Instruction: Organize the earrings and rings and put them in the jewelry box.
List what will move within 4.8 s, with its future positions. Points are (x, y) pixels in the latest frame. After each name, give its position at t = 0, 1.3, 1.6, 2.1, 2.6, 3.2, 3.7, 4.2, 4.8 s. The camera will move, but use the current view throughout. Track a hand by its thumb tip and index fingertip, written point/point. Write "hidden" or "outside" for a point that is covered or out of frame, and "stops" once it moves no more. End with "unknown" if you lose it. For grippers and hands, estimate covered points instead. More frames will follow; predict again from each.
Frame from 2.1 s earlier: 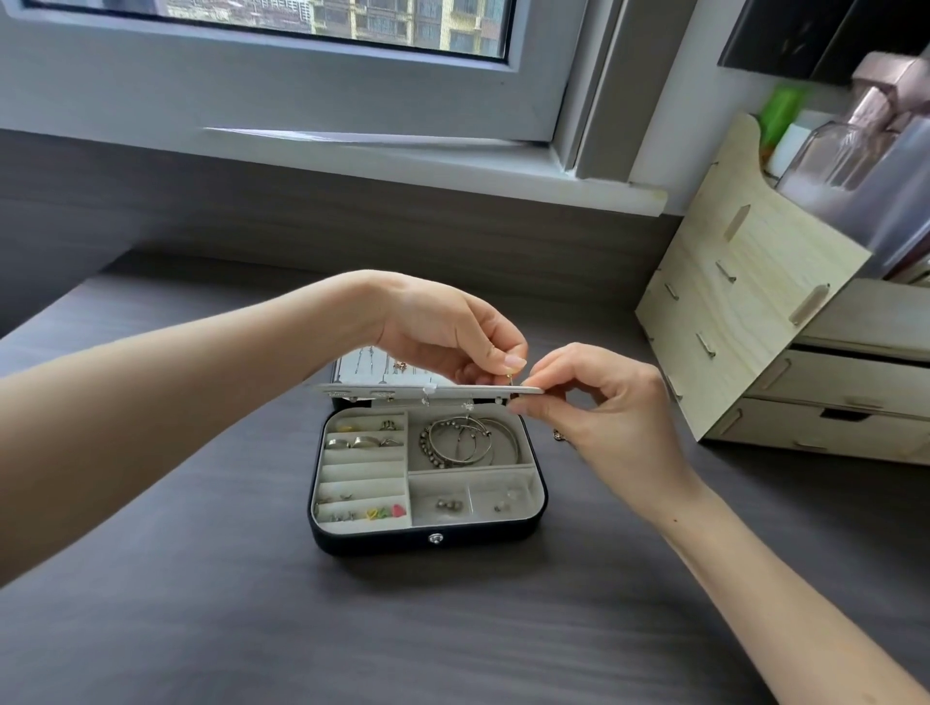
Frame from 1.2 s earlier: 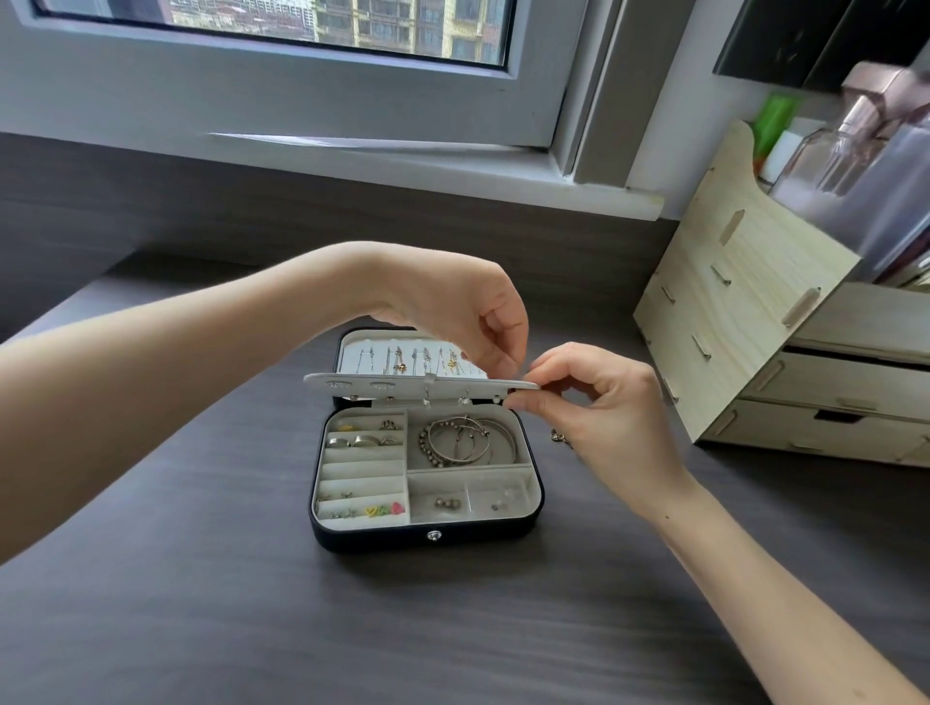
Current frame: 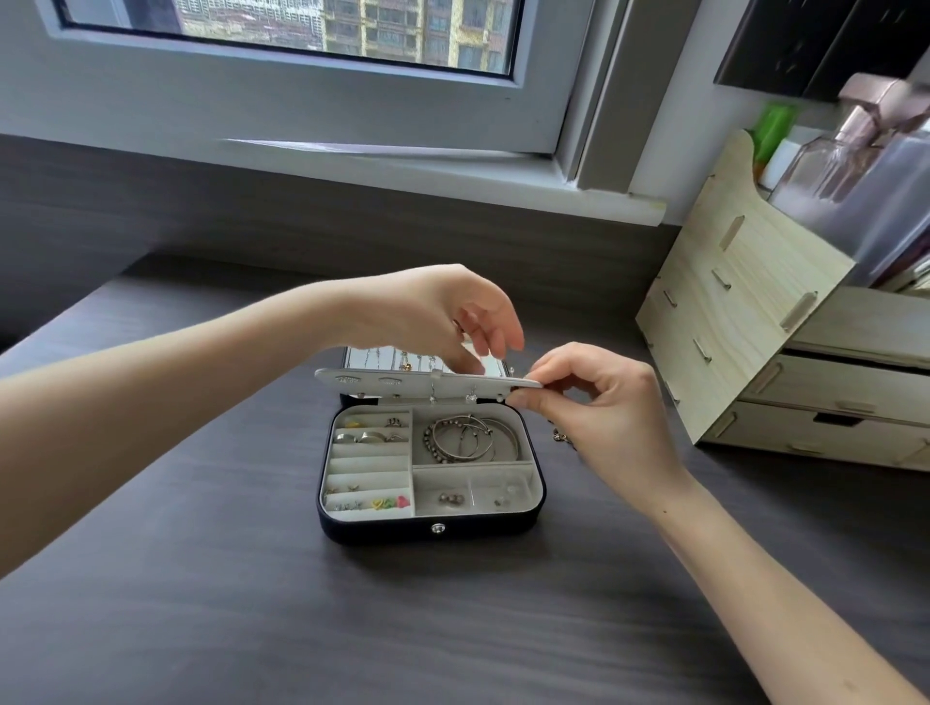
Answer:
white perforated earring panel: (430, 385) (428, 346) stops
red stud earring: (511, 391) (496, 306) (510, 419) stops
red stud earring: hidden hidden (607, 409) (600, 409) (482, 305) (480, 303) (476, 298) stops
left hand: (486, 376)/(518, 354) (471, 264)/(463, 280) (452, 284)/(462, 278) (458, 290)/(468, 284) (484, 308)/(482, 305) (486, 288)/(470, 320) (477, 279)/(470, 330) (488, 284)/(471, 302) (485, 279)/(471, 303)
right hand: (506, 399)/(522, 388) (490, 306)/(504, 307) (558, 340)/(557, 343) (599, 399)/(607, 415) (486, 308)/(500, 301) (474, 309)/(504, 298) (476, 304)/(509, 293) (478, 305)/(511, 296) (486, 296)/(512, 286)

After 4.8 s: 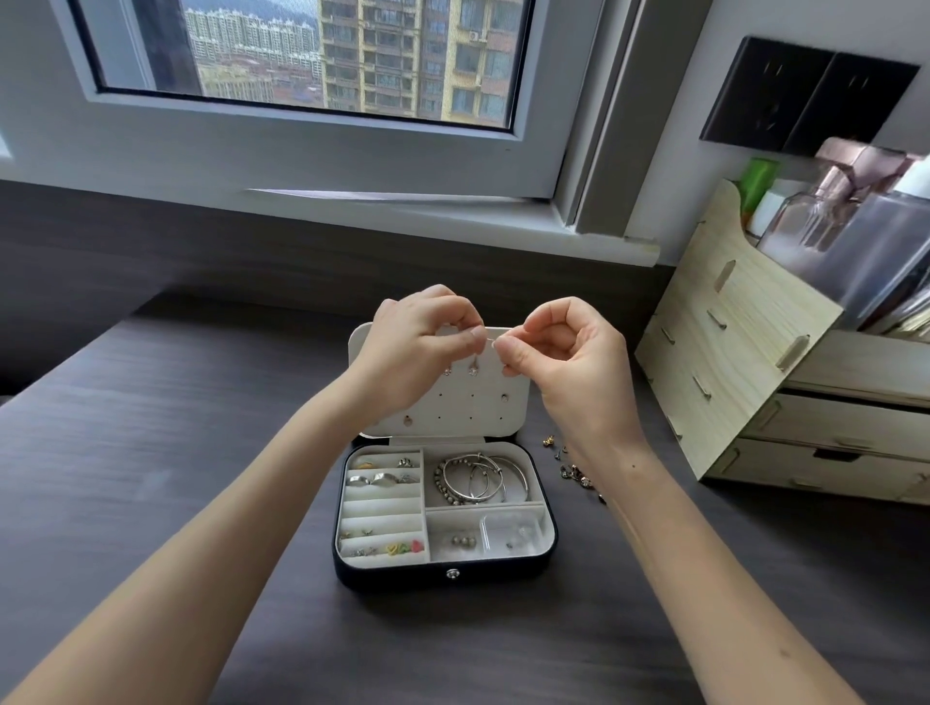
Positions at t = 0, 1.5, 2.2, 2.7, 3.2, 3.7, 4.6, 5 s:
white perforated earring panel: (442, 388) (441, 388) (440, 446) stops
red stud earring: (493, 342) (507, 378) hidden hidden hidden hidden hidden hidden
left hand: (496, 324)/(483, 347) (484, 317)/(475, 342) (492, 422)/(480, 436) (501, 432)/(496, 434) (501, 433)/(500, 438) (505, 434)/(500, 436) (505, 429)/(503, 433) (510, 432)/(508, 439)
right hand: (497, 340)/(522, 330) (502, 381)/(532, 359) (514, 452)/(533, 447) (517, 445)/(536, 445) stops

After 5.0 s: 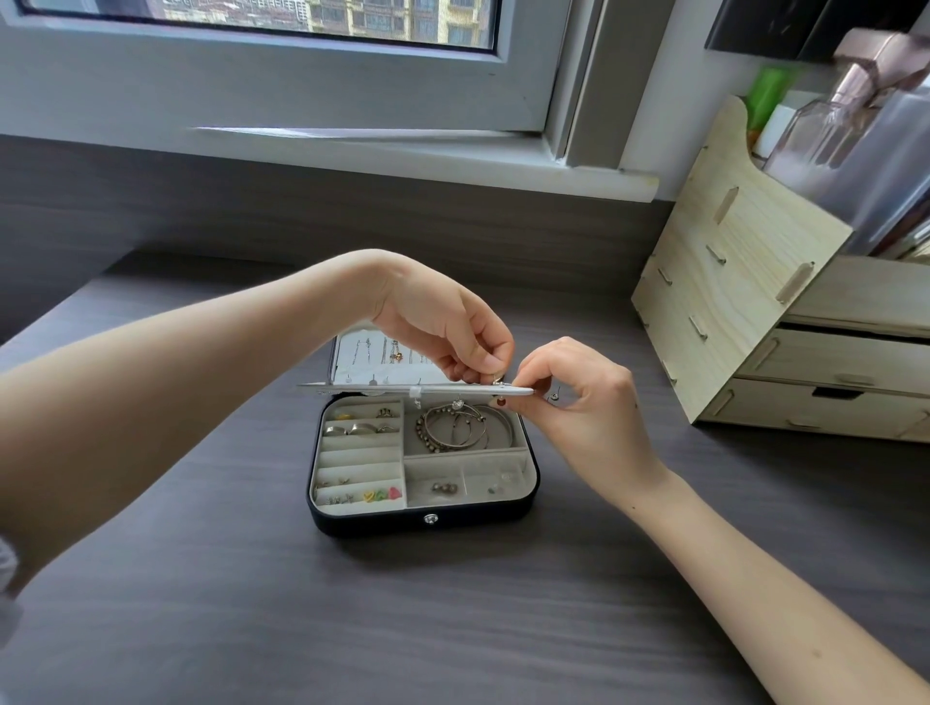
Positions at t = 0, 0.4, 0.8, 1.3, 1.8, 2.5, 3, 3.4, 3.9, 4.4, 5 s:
white perforated earring panel: (417, 390) (417, 391) (415, 389) (416, 388) (416, 387) (415, 386) (415, 386) (415, 355) (413, 330) (404, 331) (395, 328)
red stud earring: hidden hidden hidden hidden hidden hidden hidden (497, 353) (483, 311) hidden hidden
gold stud earring: (535, 390) (535, 390) (535, 390) (535, 390) (535, 390) (535, 390) (535, 390) (535, 390) (535, 390) (435, 304) (365, 304)
left hand: (491, 378)/(488, 385) (482, 378)/(484, 383) (492, 369)/(489, 379) (488, 373)/(512, 377) (509, 348)/(534, 351) (521, 365)/(491, 367) (511, 371)/(497, 378) (491, 297)/(481, 333) (363, 264)/(378, 263) (385, 290)/(381, 305) (378, 311)/(379, 304)
right hand: (495, 388)/(514, 387) (496, 390)/(511, 387) (495, 389)/(516, 388) (496, 390)/(518, 389) (496, 391)/(521, 387) (494, 387)/(518, 388) (495, 388)/(517, 389) (494, 356)/(511, 351) (526, 355)/(538, 360) (438, 297)/(454, 304) (369, 305)/(366, 299)

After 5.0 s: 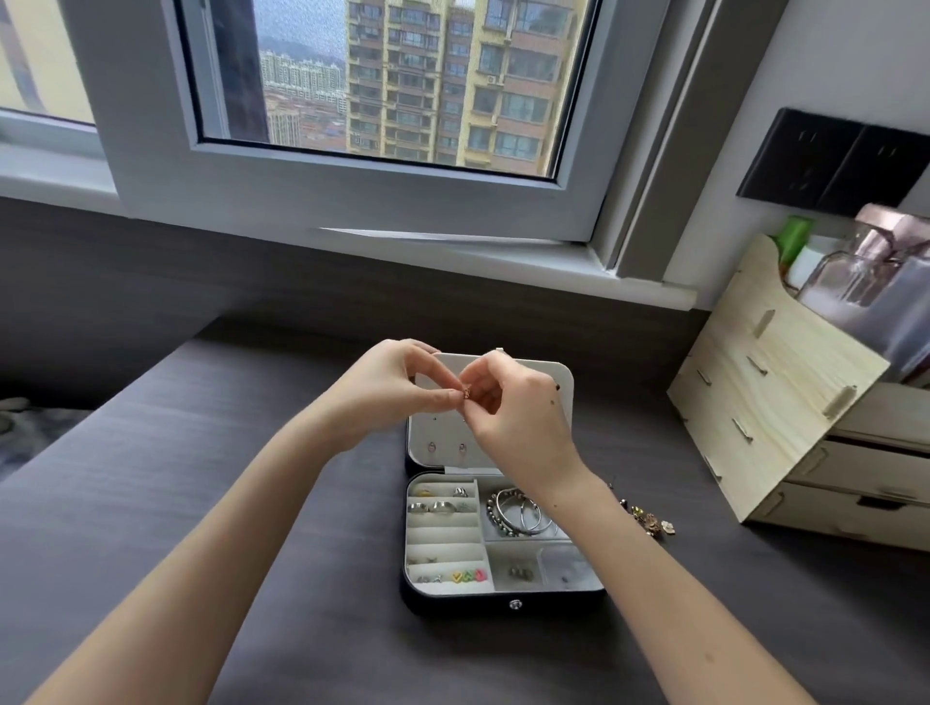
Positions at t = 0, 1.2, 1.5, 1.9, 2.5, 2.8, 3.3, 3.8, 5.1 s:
white perforated earring panel: (487, 414) (487, 414) (487, 414) (484, 417) (486, 414) (487, 419) (506, 454) (513, 465) (512, 468)
gold stud earring: (465, 394) (460, 408) (464, 412) (460, 414) (436, 408) (439, 402) hidden hidden hidden
left hand: (468, 398)/(471, 392) (471, 407)/(467, 415) (475, 411)/(470, 415) (454, 378)/(455, 391) (405, 375)/(419, 380) (404, 385)/(420, 393) (432, 436)/(445, 440) (445, 460)/(446, 462) (450, 475)/(453, 466)
right hand: (458, 391)/(457, 386) (458, 420)/(465, 415) (461, 424)/(463, 419) (454, 406)/(468, 405) (431, 396)/(442, 400) (432, 394)/(458, 383) (438, 440)/(482, 439) (445, 450)/(483, 449) (444, 449)/(483, 454)

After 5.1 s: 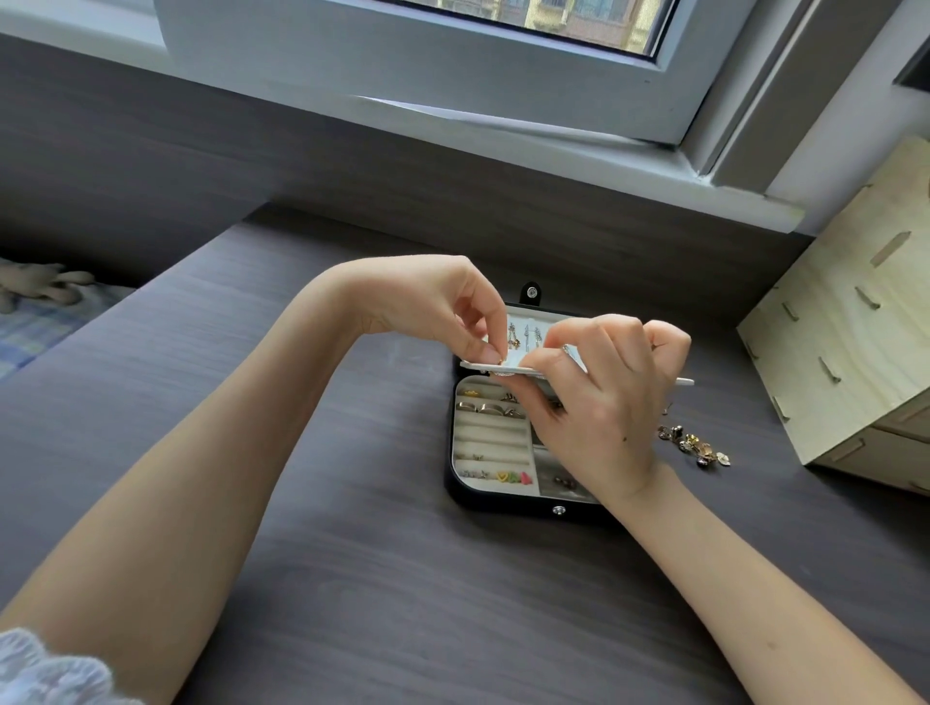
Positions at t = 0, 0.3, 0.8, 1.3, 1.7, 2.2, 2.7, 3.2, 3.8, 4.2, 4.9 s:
white perforated earring panel: (574, 374) (577, 375) (578, 369) (562, 323) (556, 317) (551, 320) (552, 322) (553, 314) stops
gold stud earring: hidden hidden hidden hidden hidden (696, 439) (691, 428) (574, 322) (516, 296) (511, 298) (522, 322)
left hand: (506, 374)/(509, 366) (504, 362)/(511, 360) (502, 345)/(508, 359) (496, 256)/(513, 287) (498, 289)/(501, 280) (497, 277)/(488, 257) (499, 280)/(509, 246) (532, 272)/(535, 283) (532, 281)/(521, 302) (524, 292)/(517, 304) (529, 319)/(523, 321)
right hand: (502, 347)/(542, 357) (503, 348)/(542, 354) (501, 340)/(546, 348) (499, 285)/(541, 272) (673, 324)/(661, 331) (696, 427)/(696, 435) (694, 426)/(697, 433) (572, 323)/(585, 327) (514, 301)/(512, 287) (506, 299)/(511, 299) (519, 327)/(520, 327)

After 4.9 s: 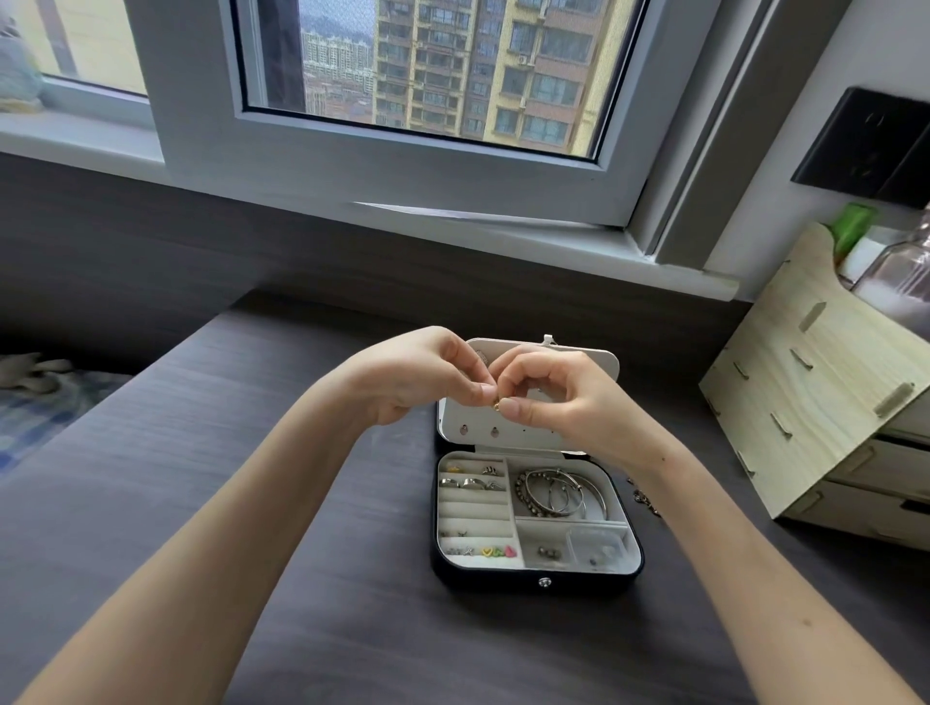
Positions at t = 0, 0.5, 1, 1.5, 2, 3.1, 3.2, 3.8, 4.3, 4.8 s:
white perforated earring panel: (525, 400) (525, 400) (525, 400) (525, 400) (522, 395) (547, 455) (548, 455) (552, 459) stops
gold stud earring: (496, 403) (497, 385) (502, 394) (508, 394) (505, 385) hidden hidden hidden hidden hidden
left hand: (502, 399)/(497, 402) (503, 382)/(492, 394) (512, 385)/(500, 395) (499, 363)/(492, 374) (466, 343)/(465, 350) (512, 434)/(517, 447) (515, 434)/(518, 448) (514, 448)/(504, 450) (516, 454)/(506, 452) (511, 442)/(510, 444)
right hand: (493, 408)/(494, 408) (490, 394)/(494, 390) (497, 396)/(505, 399) (502, 394)/(513, 398) (506, 385)/(512, 381) (515, 433)/(551, 443) (513, 433)/(553, 443) (514, 435)/(547, 443) stops

